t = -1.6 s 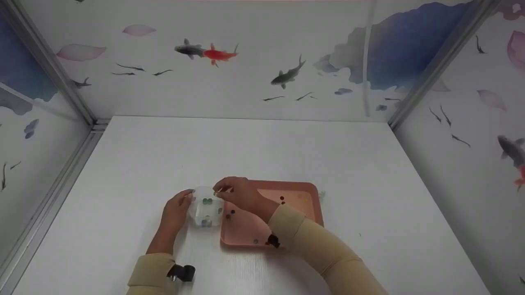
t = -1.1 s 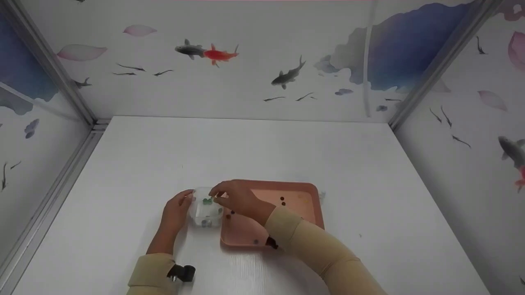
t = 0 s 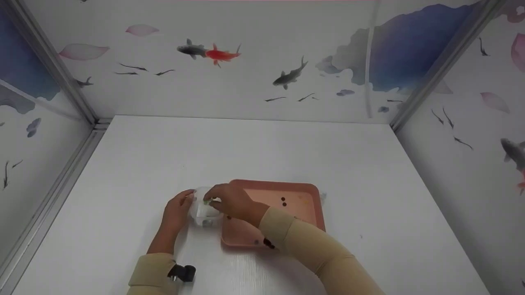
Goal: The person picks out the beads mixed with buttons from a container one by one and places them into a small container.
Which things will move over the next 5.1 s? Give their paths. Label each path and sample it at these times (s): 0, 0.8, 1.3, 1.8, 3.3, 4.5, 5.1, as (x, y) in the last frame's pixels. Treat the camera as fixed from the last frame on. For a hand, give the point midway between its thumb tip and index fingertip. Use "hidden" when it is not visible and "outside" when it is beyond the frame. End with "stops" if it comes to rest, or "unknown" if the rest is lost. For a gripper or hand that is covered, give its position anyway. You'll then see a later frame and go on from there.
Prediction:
right hand: (211, 202) (211, 203) (211, 198) (214, 197) (224, 189) (241, 178) (246, 176)

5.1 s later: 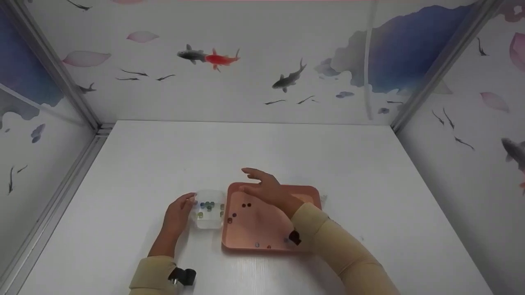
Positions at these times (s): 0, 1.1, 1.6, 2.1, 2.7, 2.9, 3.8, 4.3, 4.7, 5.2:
right hand: (245, 179) (243, 191) (243, 198) (240, 205) (237, 212) (236, 213) (233, 216) (232, 216) (233, 216) (236, 212)

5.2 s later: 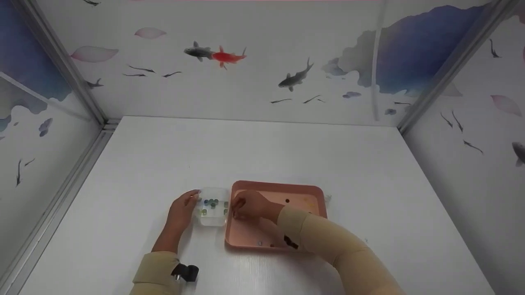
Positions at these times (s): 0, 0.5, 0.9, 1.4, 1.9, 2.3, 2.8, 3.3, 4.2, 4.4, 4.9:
dark glass bead: (234, 215) (238, 207) (241, 196) (244, 187) (243, 184) (240, 183) (235, 181) (229, 181) (220, 186) (218, 188) (213, 191)
right hand: (239, 210) (241, 203) (245, 193) (248, 185) (248, 183) (245, 181) (241, 179) (235, 179) (225, 184) (223, 185) (218, 190)

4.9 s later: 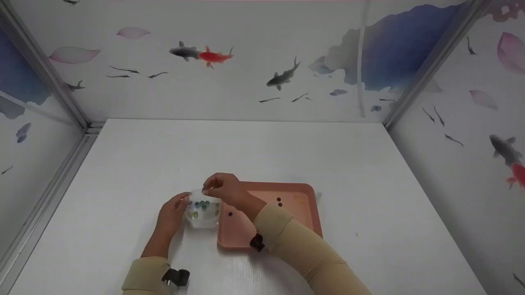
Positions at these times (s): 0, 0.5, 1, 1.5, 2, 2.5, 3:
dark glass bead: (203, 193) (202, 197) (200, 202) (200, 204) (201, 205) (203, 212) hidden
right hand: (208, 191) (206, 196) (205, 201) stops

